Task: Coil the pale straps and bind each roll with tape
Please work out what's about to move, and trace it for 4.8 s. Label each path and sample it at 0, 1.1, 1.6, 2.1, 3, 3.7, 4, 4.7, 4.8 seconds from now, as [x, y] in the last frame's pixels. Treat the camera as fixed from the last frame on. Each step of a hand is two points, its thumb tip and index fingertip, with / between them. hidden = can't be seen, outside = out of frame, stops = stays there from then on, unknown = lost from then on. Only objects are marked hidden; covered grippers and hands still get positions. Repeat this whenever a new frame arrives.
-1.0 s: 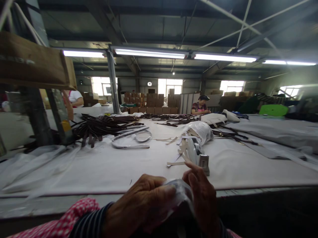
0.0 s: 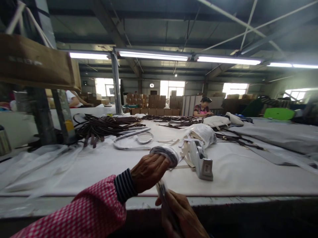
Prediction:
pale plastic-wrapped strap with metal clasp: [165, 157] hidden [147, 207] [147, 197] [143, 178] [145, 168] [145, 170] [143, 171] [142, 171]

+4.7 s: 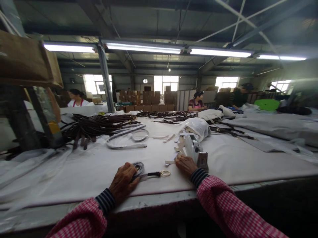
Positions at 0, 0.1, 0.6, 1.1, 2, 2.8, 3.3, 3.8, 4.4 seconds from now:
pale plastic-wrapped strap with metal clasp: [138, 170] [138, 170] [138, 169] [138, 160] [139, 162] [133, 161] [145, 161] [145, 162] [140, 162]
white paper strip: hidden hidden hidden [151, 157] [150, 167] [145, 169] [149, 167] [150, 166] [145, 171]
white paper strip: hidden hidden hidden [149, 161] [148, 173] [167, 156] [172, 159] stops
left hand: [138, 176]/[136, 177] [138, 176]/[136, 177] [137, 176]/[136, 176] [140, 150]/[140, 156] [142, 154]/[140, 159] [136, 152]/[135, 158] [148, 155]/[146, 162] [149, 157]/[145, 164] [143, 154]/[140, 162]
right hand: [178, 161]/[176, 164] [177, 160]/[176, 162] [178, 160]/[174, 160] [158, 162]/[157, 166] [152, 174]/[158, 177] [167, 153]/[169, 150] [148, 169]/[148, 173] [148, 168]/[152, 172] [148, 178]/[141, 172]

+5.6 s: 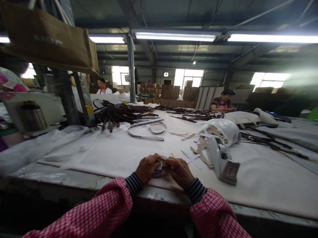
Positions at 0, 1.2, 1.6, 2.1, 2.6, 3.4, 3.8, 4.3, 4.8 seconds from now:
pale plastic-wrapped strap with metal clasp: [160, 167] [159, 160] [159, 162] [157, 160] [160, 161] [159, 164] stops
white paper strip: [163, 166] hidden [159, 167] hidden hidden [160, 172] stops
left hand: [161, 163]/[162, 162] [161, 177]/[162, 169] [161, 177]/[161, 171] [162, 177]/[162, 171] [161, 174]/[161, 172] [159, 176]/[159, 172] stops
right hand: [164, 167]/[163, 170] [161, 167]/[159, 171] [162, 168]/[158, 170] [162, 168]/[160, 172] [161, 174]/[157, 175] [167, 182]/[159, 169] [170, 181]/[162, 173] [237, 158]/[237, 163] [230, 156]/[232, 161]

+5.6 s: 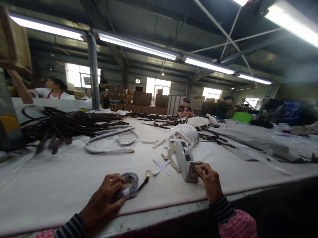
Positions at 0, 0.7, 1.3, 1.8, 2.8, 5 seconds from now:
pale plastic-wrapped strap with metal clasp: [127, 185] [127, 186] [124, 185] [124, 192] [121, 185] hidden
piece of clear tape: [195, 165] [171, 179] [133, 194] [126, 195] [125, 189] hidden
left hand: [123, 197]/[125, 193] [123, 196]/[125, 193] [124, 195]/[123, 192] [126, 193]/[125, 201] [120, 194]/[121, 196] [64, 183]/[69, 183]
right hand: [195, 165]/[195, 172] [172, 179]/[173, 186] [134, 191]/[137, 201] [128, 193]/[131, 206] [126, 187]/[132, 199] [141, 170]/[140, 173]

